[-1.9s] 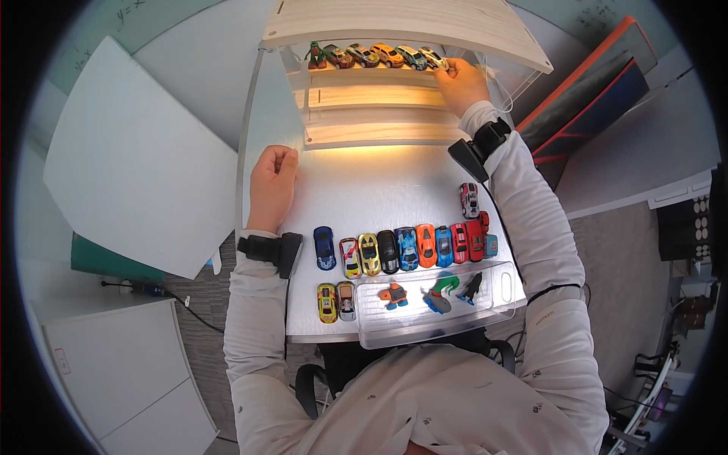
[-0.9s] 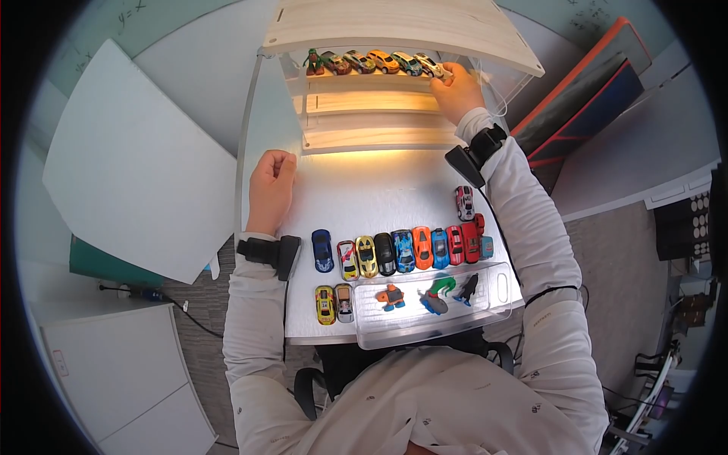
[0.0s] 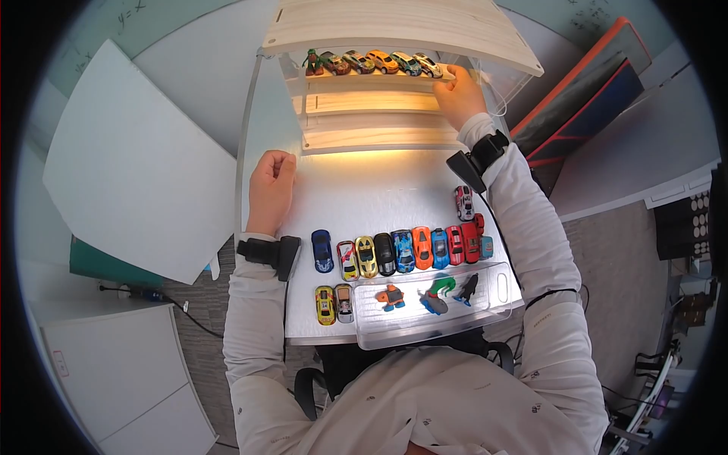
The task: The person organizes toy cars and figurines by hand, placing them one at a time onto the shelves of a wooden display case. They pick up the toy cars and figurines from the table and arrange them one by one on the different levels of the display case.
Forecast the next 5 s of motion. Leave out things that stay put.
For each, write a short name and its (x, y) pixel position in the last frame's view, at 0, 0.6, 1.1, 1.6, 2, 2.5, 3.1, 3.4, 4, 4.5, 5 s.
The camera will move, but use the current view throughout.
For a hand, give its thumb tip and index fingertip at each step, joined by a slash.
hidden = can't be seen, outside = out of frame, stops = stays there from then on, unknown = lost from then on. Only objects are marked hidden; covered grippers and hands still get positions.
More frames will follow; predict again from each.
white and pink toy car: (464, 202) (464, 202) (463, 198) (461, 187) (464, 179) (453, 84) (454, 64) (449, 64) stops
right hand: (436, 84)/(448, 70) (482, 202)/(488, 198) (463, 217)/(480, 212) (475, 203)/(481, 189) (475, 193)/(483, 179) (452, 101)/(461, 100) (450, 79)/(460, 76) (453, 78)/(463, 74) (446, 77)/(457, 77) (452, 86)/(466, 73) (455, 118)/(460, 102)

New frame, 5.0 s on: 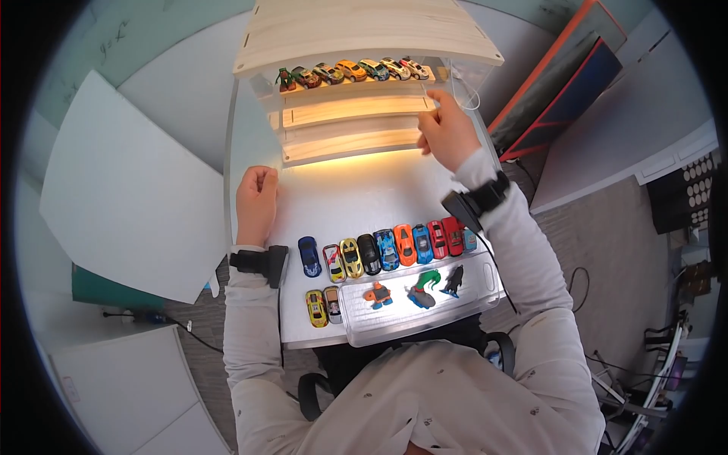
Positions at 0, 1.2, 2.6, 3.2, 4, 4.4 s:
right hand: (422, 117)/(427, 100) (480, 231)/(480, 228) (451, 293)/(448, 283) (462, 292)/(460, 284) (441, 286)/(449, 275) (443, 291)/(451, 278)

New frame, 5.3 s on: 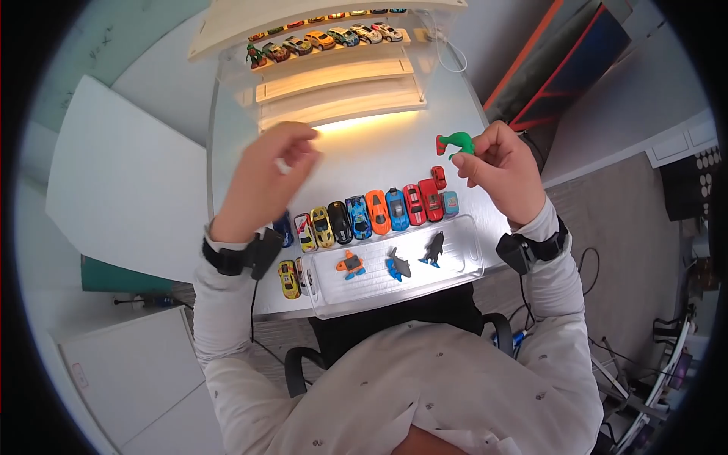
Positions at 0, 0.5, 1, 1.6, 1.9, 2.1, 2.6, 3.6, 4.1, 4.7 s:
green figurine with red base: (456, 142) (442, 123) (410, 44) (411, 23) stops
left hand: (315, 159)/(314, 132) (438, 149)/(437, 116) (410, 59)/(410, 42) (410, 34)/(402, 23) (410, 35)/(399, 24) (409, 35)/(398, 22) (412, 33)/(403, 14) (416, 28)/(412, 11) stops
right hand: (457, 157)/(475, 155) (440, 135)/(457, 134) (437, 135)/(436, 121) (434, 155)/(430, 141) (435, 157)/(432, 143) (436, 158)/(432, 144) (433, 161)/(430, 148) (433, 164)/(430, 151) unknown

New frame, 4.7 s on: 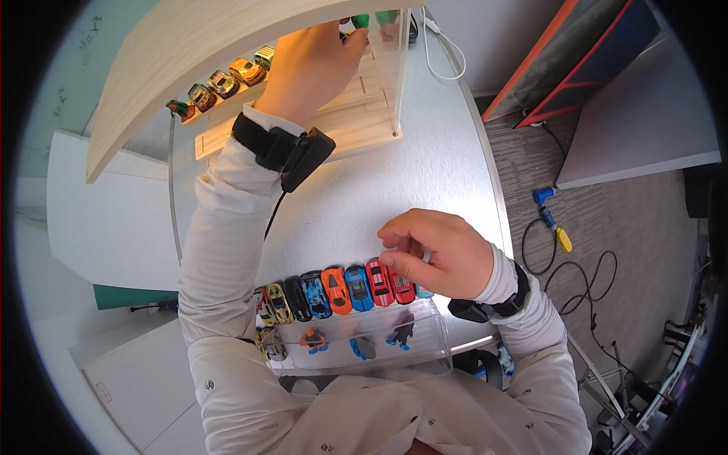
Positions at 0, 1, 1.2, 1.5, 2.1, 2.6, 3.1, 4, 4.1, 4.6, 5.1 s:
white and pink toy car: (336, 39) (336, 39) (336, 39) (336, 39) (336, 39) (336, 39) (338, 41) (350, 43) stops
left hand: (368, 29)/(362, 2) (341, 46)/(323, 35) (306, 113)/(290, 120) (225, 222)/(219, 239) (193, 224)/(203, 242) (201, 227)/(206, 238) (310, 127)/(309, 64) (336, 94)/(333, 37) stops
right hand: (389, 261)/(388, 240) (402, 228)/(406, 225) (404, 206)/(407, 206) (399, 198)/(402, 199) (399, 175)/(400, 183) (397, 180)/(399, 186) (397, 185)/(399, 187) stops

